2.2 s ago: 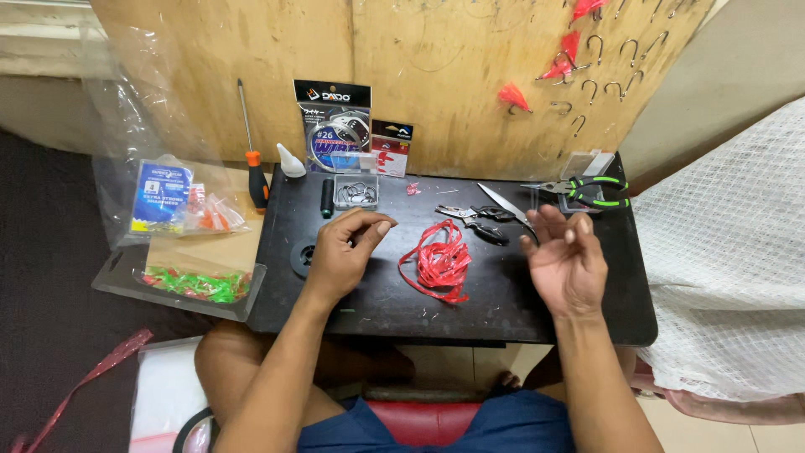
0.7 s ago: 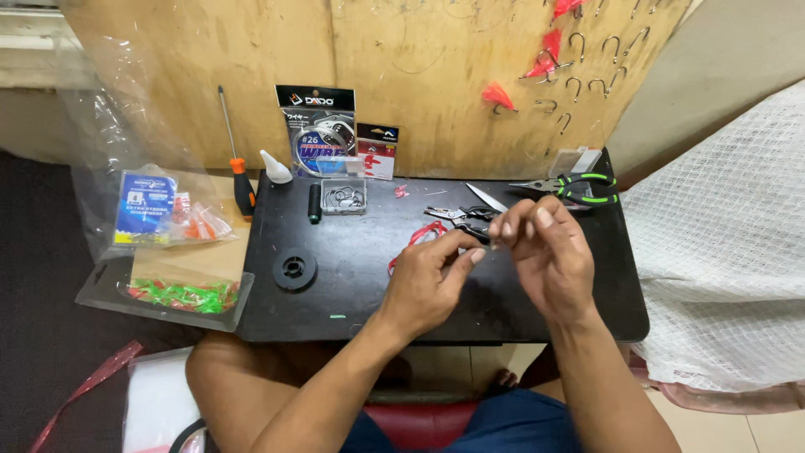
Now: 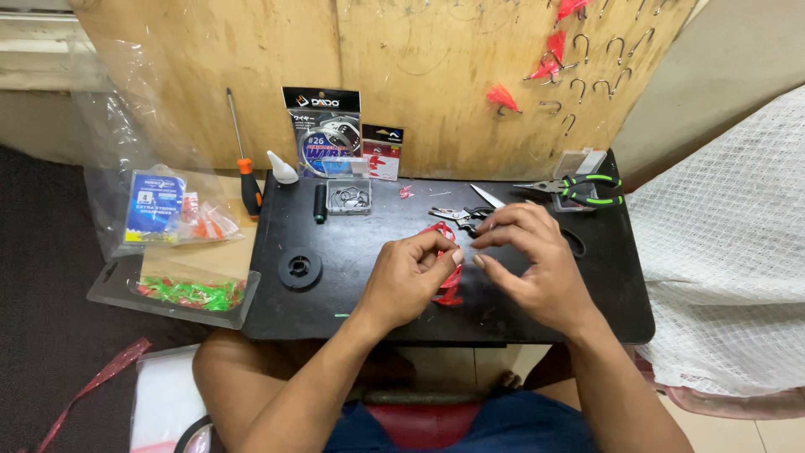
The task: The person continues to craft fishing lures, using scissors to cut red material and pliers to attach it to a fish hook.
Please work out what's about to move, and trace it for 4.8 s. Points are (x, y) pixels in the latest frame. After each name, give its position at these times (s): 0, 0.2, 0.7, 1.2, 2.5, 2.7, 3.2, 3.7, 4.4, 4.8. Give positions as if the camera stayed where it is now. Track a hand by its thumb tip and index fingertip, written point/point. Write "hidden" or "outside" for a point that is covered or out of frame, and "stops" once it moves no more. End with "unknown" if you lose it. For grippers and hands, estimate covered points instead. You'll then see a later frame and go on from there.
thin clear fishing line: (467, 250) (468, 248) (451, 227) (453, 229) (441, 233) (435, 239) (444, 235) (456, 239) (442, 249) (434, 246)
left hand: (457, 257)/(458, 262) (447, 260)/(448, 262) (394, 221)/(400, 222) (411, 225)/(417, 229) (377, 213)/(384, 216) (396, 214)/(398, 216) (410, 216)/(413, 218) (421, 234)/(423, 235) (435, 246)/(437, 245) (436, 246)/(437, 243)
right hand: (472, 257)/(473, 244) (483, 244)/(483, 243) (504, 227)/(506, 232) (481, 236)/(480, 243) (455, 240)/(458, 247) (462, 243)/(463, 248) (473, 242)/(473, 244) (489, 243)/(487, 240) (443, 253)/(452, 250) (443, 246)/(449, 250)

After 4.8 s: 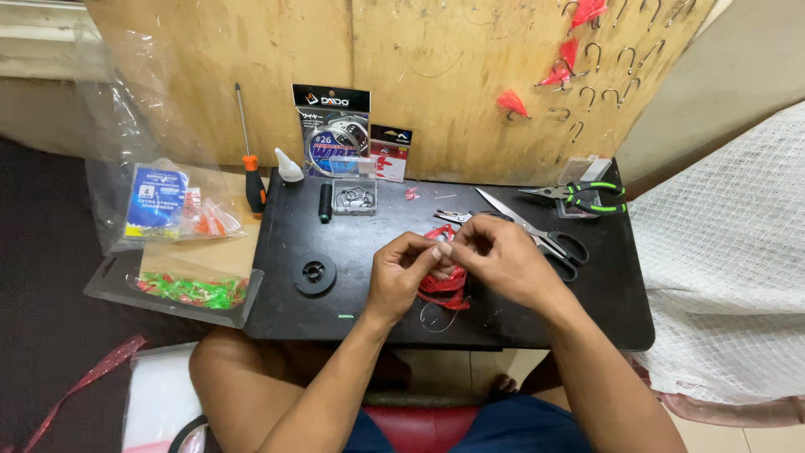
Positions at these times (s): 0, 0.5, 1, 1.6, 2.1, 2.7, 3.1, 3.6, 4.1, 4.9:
thin clear fishing line: (441, 249) (458, 235) (460, 235) (418, 222) (432, 228) (435, 228) (443, 235) (443, 238) (441, 239) (423, 240)
left hand: (442, 249)/(444, 246) (445, 252)/(448, 244) (446, 248)/(447, 241) (406, 219)/(409, 217) (400, 222)/(400, 221) (398, 224)/(400, 225) (408, 233)/(409, 235) (405, 235)/(408, 237) (405, 236)/(407, 238) (413, 240)/(416, 243)
right hand: (451, 249)/(457, 253) (468, 214)/(465, 218) (474, 211)/(464, 218) (468, 259)/(454, 218) (463, 237)/(458, 234) (466, 232)/(462, 223) (480, 235)/(475, 230) (475, 240)/(473, 237) (476, 241)/(473, 238) (495, 241)/(514, 223)

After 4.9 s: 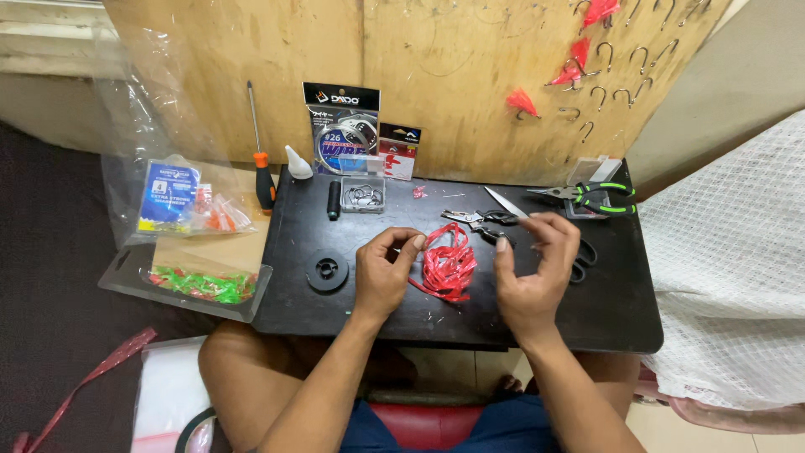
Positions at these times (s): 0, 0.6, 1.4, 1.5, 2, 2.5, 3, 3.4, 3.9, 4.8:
thin clear fishing line: (430, 238) (420, 234) (437, 241) (439, 241) (443, 240) (445, 239) (448, 237) stops
bundle of red plastic ribbon: (448, 264) (448, 264) (448, 264) (447, 265) (455, 270) (461, 274) (469, 282) (469, 291) stops
left hand: (421, 238)/(423, 240) (419, 237)/(422, 238) (405, 230)/(409, 232) (404, 229)/(408, 232) (404, 229)/(408, 232) (406, 229)/(408, 231) (406, 233)/(409, 238) stops
right hand: (502, 239)/(522, 221) (416, 217)/(419, 216) (470, 248)/(477, 235) (470, 250)/(472, 244) (476, 251)/(478, 249) (485, 248)/(483, 242) (486, 237)/(482, 235) (498, 232)/(493, 229) (498, 239)/(494, 246) (497, 240)/(495, 245)

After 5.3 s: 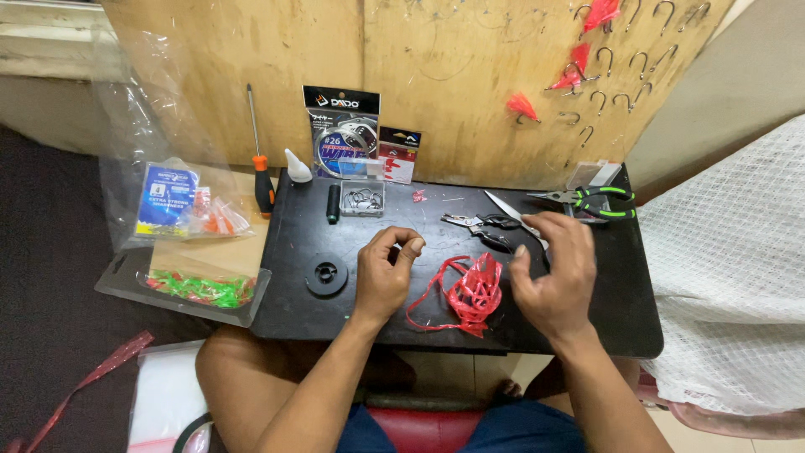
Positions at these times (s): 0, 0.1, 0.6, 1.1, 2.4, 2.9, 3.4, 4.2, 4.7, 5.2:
thin clear fishing line: (430, 244) (431, 247) (417, 243) (427, 255) (428, 244) (435, 233) (434, 226) (428, 219) stops
left hand: (419, 236)/(420, 243) (422, 238)/(423, 247) (425, 246)/(428, 251) (429, 263)/(425, 272) (420, 246)/(419, 246) (413, 239)/(414, 237) (407, 230)/(409, 230) (410, 225)/(410, 222) (398, 223)/(400, 219) (404, 229)/(405, 227)
right hand: (523, 245)/(523, 218) (500, 259)/(501, 232) (430, 245)/(425, 239) (437, 258)/(445, 264) (440, 248)/(434, 237) (464, 229)/(459, 224) (461, 215)/(459, 212) (453, 212)/(450, 207) (462, 202)/(459, 200) (464, 202)/(461, 198)

